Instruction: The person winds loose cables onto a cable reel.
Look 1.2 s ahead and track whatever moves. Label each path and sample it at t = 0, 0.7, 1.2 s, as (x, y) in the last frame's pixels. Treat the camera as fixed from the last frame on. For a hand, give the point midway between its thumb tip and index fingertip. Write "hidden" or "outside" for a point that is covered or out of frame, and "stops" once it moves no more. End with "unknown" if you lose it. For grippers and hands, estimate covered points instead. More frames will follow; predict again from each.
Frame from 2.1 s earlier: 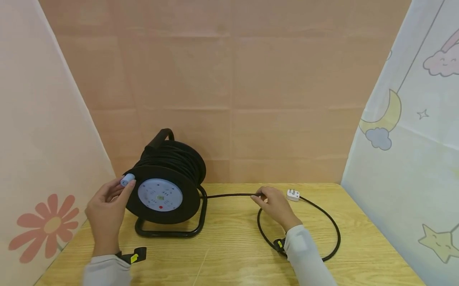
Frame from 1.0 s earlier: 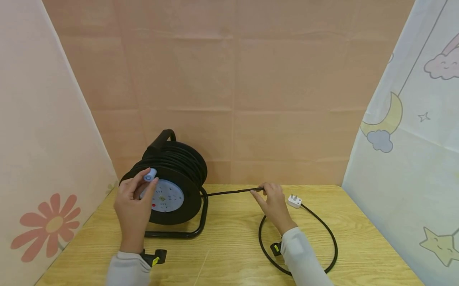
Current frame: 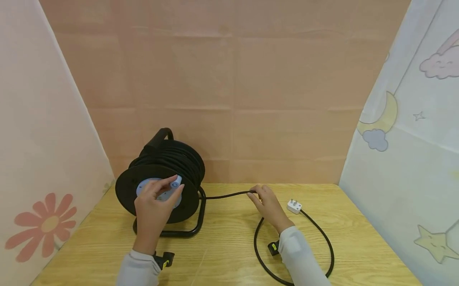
black cable reel with blue socket face: (164, 178) (166, 188) hidden
black cable with white plug: (261, 220) (268, 226) hidden
left hand: (181, 185) (191, 197) unknown
right hand: (252, 196) (261, 204) unknown

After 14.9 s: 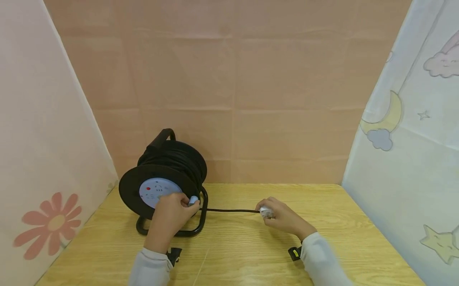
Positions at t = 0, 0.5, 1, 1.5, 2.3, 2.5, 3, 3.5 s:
black cable with white plug: (237, 211) (230, 212) (224, 212) (220, 216) (215, 218) (212, 217) (205, 210) hidden
left hand: (196, 208) (194, 219) (190, 225) (182, 230) (167, 231) (163, 231) (157, 229) unknown
right hand: (264, 217) (249, 218) (237, 213) (230, 216) (218, 217) (216, 217) (220, 214) unknown

